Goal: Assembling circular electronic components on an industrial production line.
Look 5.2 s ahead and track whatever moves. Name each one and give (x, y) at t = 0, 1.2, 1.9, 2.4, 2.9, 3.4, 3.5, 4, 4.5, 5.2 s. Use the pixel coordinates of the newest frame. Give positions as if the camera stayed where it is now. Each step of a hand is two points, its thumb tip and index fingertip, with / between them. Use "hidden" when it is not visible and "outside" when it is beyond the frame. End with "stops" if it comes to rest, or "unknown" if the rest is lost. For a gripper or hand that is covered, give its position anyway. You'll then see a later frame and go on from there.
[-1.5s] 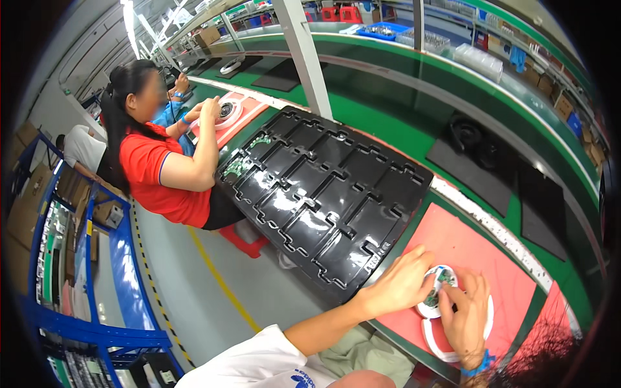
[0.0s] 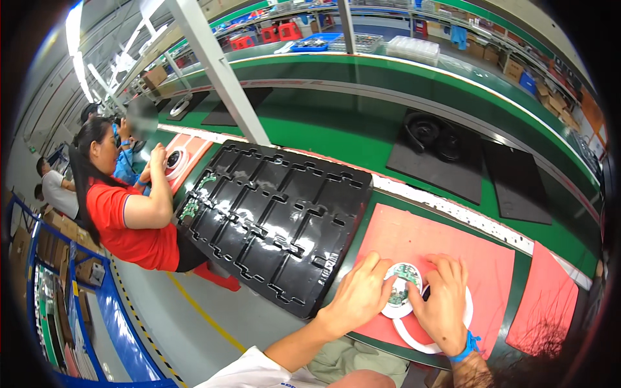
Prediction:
white headphones: (425, 306) (434, 307) (431, 306) (427, 310) (426, 310) (434, 311) (429, 303) (561, 208) (569, 218) (569, 218)
black headphones: (434, 137) (434, 137) (434, 137) (434, 137) (434, 137) (434, 137) (434, 137) (434, 137) (475, 148) (472, 246)
left hand: (393, 279)/(392, 266) (404, 309)/(409, 280) (385, 306)/(390, 287) (385, 303)/(390, 277) (382, 308)/(389, 295) (388, 309)/(396, 289) (374, 307)/(372, 265) (388, 309)/(394, 292) (392, 307)/(395, 282) (399, 300)/(385, 254)
right hand: (414, 288)/(426, 284) (419, 357)/(431, 342) (428, 354)/(427, 342) (428, 356)/(427, 346) (429, 357)/(428, 348) (434, 360)/(431, 352) (435, 352)/(431, 345) (547, 226)/(549, 221) (456, 155)/(467, 144) (487, 287)/(487, 277)

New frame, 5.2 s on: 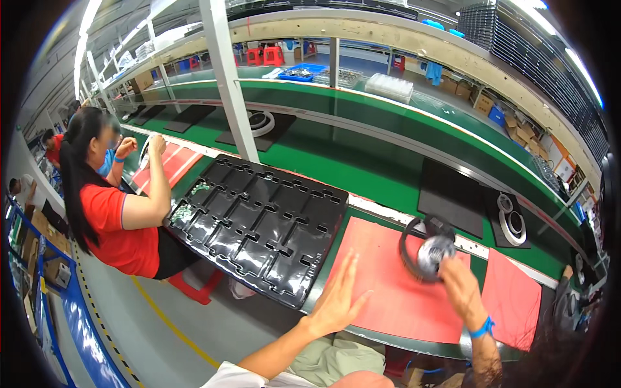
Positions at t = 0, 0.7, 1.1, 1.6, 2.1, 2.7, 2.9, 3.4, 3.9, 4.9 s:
black headphones: (428, 248) (404, 286) (404, 286) (404, 286) (404, 286) (405, 289) (405, 296) (410, 293) (411, 296) (421, 289)
small curved green circuit board: hidden hidden hidden hidden hidden hidden hidden (397, 321) (439, 308) (442, 312)
black foam pad: (451, 197) (449, 195) (408, 179) (375, 168) stops
left hand: (370, 294)/(355, 256) (370, 309)/(372, 275) (373, 307)/(373, 274) (333, 298)/(343, 277) (178, 219)/(180, 209) (175, 193)/(176, 188) (195, 222)/(195, 219) (386, 322)/(389, 315) (382, 302)/(392, 284) (362, 283)/(367, 268)
right hand: (445, 282)/(444, 272) (464, 219)/(475, 214) (424, 202)/(435, 196) (405, 200)/(411, 184) (438, 303)/(449, 279) (433, 302)/(438, 272) (436, 305)/(439, 277) (397, 339)/(406, 328) (434, 325)/(442, 320) (438, 327)/(447, 319)

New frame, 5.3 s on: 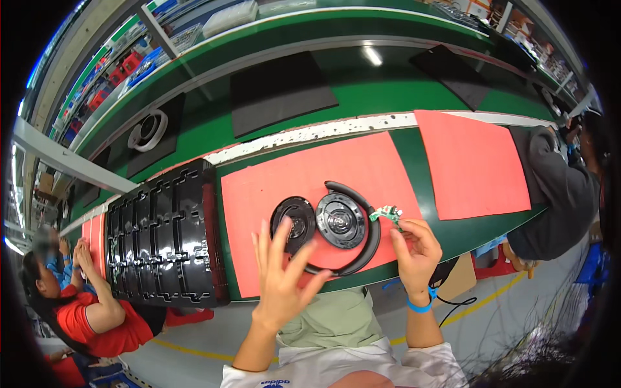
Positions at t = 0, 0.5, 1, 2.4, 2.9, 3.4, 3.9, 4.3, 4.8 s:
black headphones: (328, 227) (309, 233) (298, 83) (268, 85) stops
white headphones: (147, 130) (147, 130) (147, 130) (174, 120) (189, 119) (303, 228) (308, 230) (318, 230) (328, 226)
small curved green circuit board: (387, 213) (398, 202) (382, 206) (390, 203) (391, 204) (395, 200) (401, 208) (390, 205) (402, 192)
left hand: (323, 273)/(315, 243) (311, 277)/(308, 264) (289, 112)/(282, 104) (183, 137)/(176, 127) (192, 145)/(187, 140) (321, 284)/(323, 268) (298, 269)/(270, 228) (315, 280)/(305, 259) (293, 235)/(256, 201)
right hand: (392, 234)/(398, 222) (405, 220)/(409, 211) (392, 224)/(394, 215) (399, 221)/(402, 215) (399, 223)/(403, 217) (402, 220)/(405, 212) (411, 227)/(412, 219) (398, 226)/(398, 215) (414, 210)/(413, 203)

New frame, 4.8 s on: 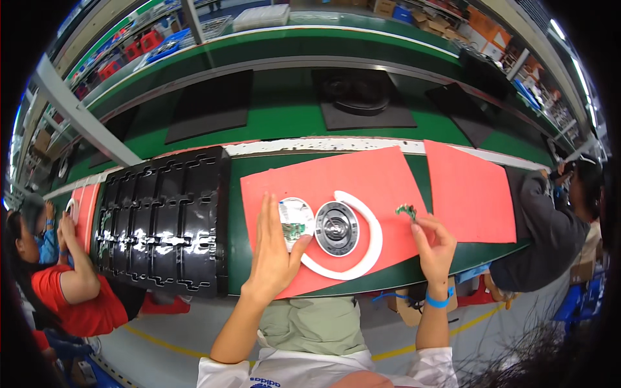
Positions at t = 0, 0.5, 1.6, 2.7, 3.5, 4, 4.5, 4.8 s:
white headphones: (330, 234) (333, 236) (321, 248) (297, 237) (301, 233) stops
small curved green circuit board: (407, 210) (405, 230) (399, 220) (290, 223) stops
pink foam mat: (332, 219) (339, 219) (332, 233) stops
left hand: (301, 235)/(272, 196) (302, 234)/(277, 187) (285, 245)/(284, 240) (286, 255)/(285, 251) (286, 257)/(284, 252) (283, 258)/(281, 253) (286, 258)/(283, 252) (277, 240)/(266, 214)
right hand: (415, 228)/(415, 222) (412, 246)/(414, 238) (410, 242)/(413, 234) (305, 239)/(296, 220) (307, 239)/(294, 222) (304, 238)/(299, 225) (304, 235)/(299, 223) (300, 235)/(299, 221)

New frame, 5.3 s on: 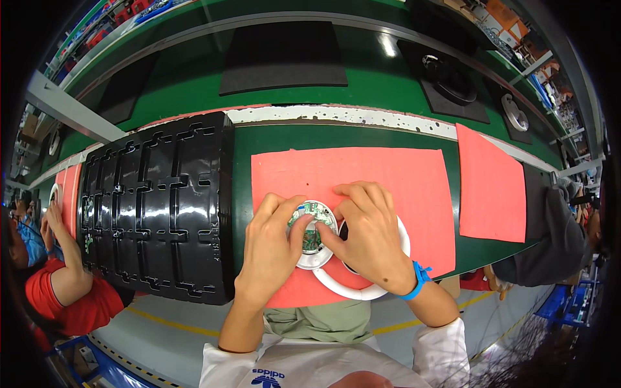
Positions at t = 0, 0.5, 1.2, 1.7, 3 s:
left hand: (305, 219)/(303, 200) (304, 224)/(302, 201) (306, 214)/(302, 204) (306, 214)/(305, 199) (302, 251)/(296, 228)
right hand: (326, 227)/(341, 222) (324, 229)/(339, 227) (313, 250)/(325, 224) (328, 248)/(339, 222) (322, 242)/(309, 222)

